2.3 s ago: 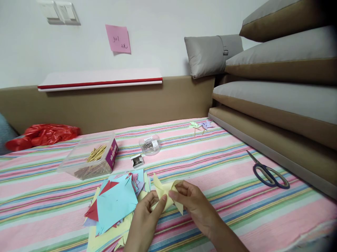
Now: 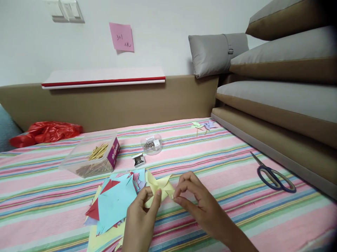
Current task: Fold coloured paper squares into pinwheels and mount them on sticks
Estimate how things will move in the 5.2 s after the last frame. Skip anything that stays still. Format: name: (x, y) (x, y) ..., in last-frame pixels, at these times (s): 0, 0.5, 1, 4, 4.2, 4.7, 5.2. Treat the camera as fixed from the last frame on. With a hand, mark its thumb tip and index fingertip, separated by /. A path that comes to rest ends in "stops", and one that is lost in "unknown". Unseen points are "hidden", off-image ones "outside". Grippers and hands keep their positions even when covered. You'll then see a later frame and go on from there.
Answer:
pale yellow pinwheel paper: (160, 188) (165, 189) (167, 189) (171, 206) (171, 200) (167, 195) (169, 193)
left hand: (163, 191)/(161, 199) (171, 196)/(169, 204) (171, 197)/(171, 203) unknown
right hand: (176, 195)/(176, 199) (174, 194)/(174, 200) (176, 193)/(177, 201) (173, 207)/(174, 207) (174, 197)/(170, 194) (171, 195)/(168, 190) (172, 192)/(169, 188)

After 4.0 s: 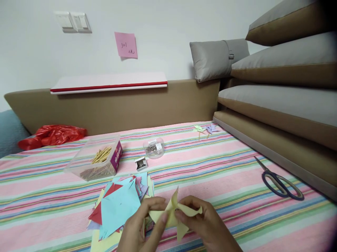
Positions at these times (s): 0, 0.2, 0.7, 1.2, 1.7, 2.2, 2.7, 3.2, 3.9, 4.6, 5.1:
pale yellow pinwheel paper: (174, 211) (174, 206) (170, 200) stops
right hand: (176, 213)/(177, 212) (177, 202)/(173, 199) (174, 201)/(170, 195) (175, 197)/(172, 193) (176, 196)/(172, 194) (176, 198)/(174, 201) (173, 200)/(172, 201) (173, 200)/(170, 198) (175, 197)/(174, 197) (179, 200)/(186, 177) (182, 197)/(183, 196)

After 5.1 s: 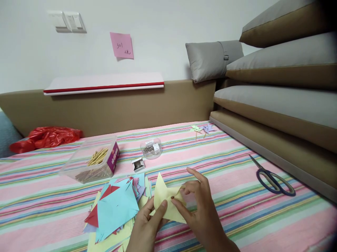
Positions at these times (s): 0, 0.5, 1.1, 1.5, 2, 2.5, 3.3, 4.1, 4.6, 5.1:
pale yellow pinwheel paper: (168, 200) (170, 202) (158, 190) (171, 201) (182, 214) (158, 186) (163, 198) (164, 197) (63, 206) (62, 212)
left hand: (168, 198)/(169, 190) (171, 201)/(175, 195) (155, 192)/(154, 188) (168, 200)/(169, 192) (172, 203)/(169, 209) (162, 194)/(146, 195) (168, 198)/(170, 190) (174, 202)/(173, 213) (84, 196)/(83, 190) (74, 204)/(76, 197)
right hand: (179, 196)/(180, 196) (179, 199)/(175, 202) (200, 193)/(198, 198) (179, 191)/(176, 181) (179, 191)/(182, 177) (172, 209)/(166, 195) (183, 206)/(175, 202) (176, 201)/(172, 204) (162, 169)/(167, 161) (150, 160)/(150, 159)

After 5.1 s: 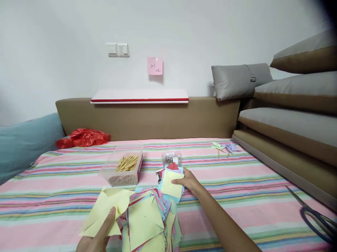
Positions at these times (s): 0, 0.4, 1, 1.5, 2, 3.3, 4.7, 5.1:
pale yellow pinwheel paper: (107, 209) (107, 211) (98, 229) (98, 236) (101, 233) (110, 233) (218, 187) (246, 192)
stack of coloured paper squares: (148, 219) (148, 219) (148, 219) (149, 230) (150, 229) (152, 219) (245, 182) (272, 192)
small bunch of blue, red and yellow paper squares: (172, 183) (166, 180) (141, 219) hidden hidden hidden hidden hidden
left hand: (118, 203)/(115, 196) (117, 211)/(114, 202) (113, 227)/(109, 222) (111, 233)/(110, 226) (113, 227)/(115, 222) (119, 227)/(121, 221) (219, 179)/(225, 171) (252, 184)/(251, 181)
right hand: (174, 172)/(174, 170) (166, 187)/(162, 183) (139, 226)/(141, 221) outside/(135, 228) outside/(136, 229) (155, 237)/(143, 214) (267, 195)/(243, 178) (309, 216)/(272, 190)

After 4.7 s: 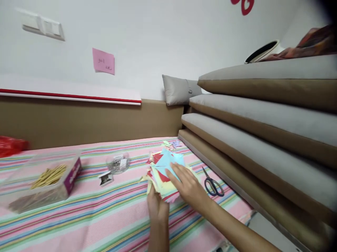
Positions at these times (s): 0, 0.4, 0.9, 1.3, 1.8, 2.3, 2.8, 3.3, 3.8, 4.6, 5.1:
pale yellow pinwheel paper: (151, 183) (176, 181) (149, 181) (114, 193) (118, 199) (129, 196) (131, 199) (131, 200) (130, 201) (129, 215) (138, 194)
stack of coloured paper squares: (168, 174) (191, 177) (192, 183) (190, 182) (193, 187) stops
left hand: (153, 177)/(159, 169) (180, 174)/(181, 172) (156, 181)/(151, 177) (120, 193)/(117, 199) (128, 198)/(125, 196) (127, 196)/(132, 195) (132, 197)/(137, 199) (133, 199)/(135, 199) (133, 197)/(132, 195) (134, 213)/(132, 205) (121, 196)/(128, 193)
right hand: (178, 181)/(164, 172) (206, 188)/(191, 176) (201, 203)/(191, 185) (187, 180)/(185, 181) (133, 197)/(132, 203) (136, 192)/(145, 187) (137, 196)/(135, 202) (136, 198)/(135, 203) (148, 184)/(147, 183) (133, 216)/(133, 203) (140, 193)/(140, 188)

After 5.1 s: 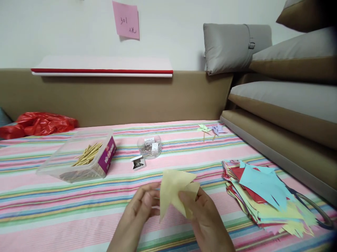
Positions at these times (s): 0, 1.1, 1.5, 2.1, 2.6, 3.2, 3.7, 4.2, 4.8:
pale yellow pinwheel paper: (177, 190) (162, 185) (169, 192) (162, 187) (159, 188) (167, 189) (170, 189) stops
left hand: (155, 193)/(163, 187) (163, 191)/(163, 198) (170, 197)/(166, 210) (163, 192)/(163, 199) (161, 192)/(162, 188) (173, 196)/(173, 200) (177, 199)/(177, 193) (179, 199)/(177, 190) (176, 196)/(175, 191)
right hand: (181, 192)/(178, 182) (173, 196)/(170, 191) (174, 193)/(168, 190) (187, 192)/(185, 179) (178, 208)/(166, 211) (179, 198)/(176, 202) (179, 198)/(180, 203) (179, 199)/(182, 205) (178, 199)/(180, 207)

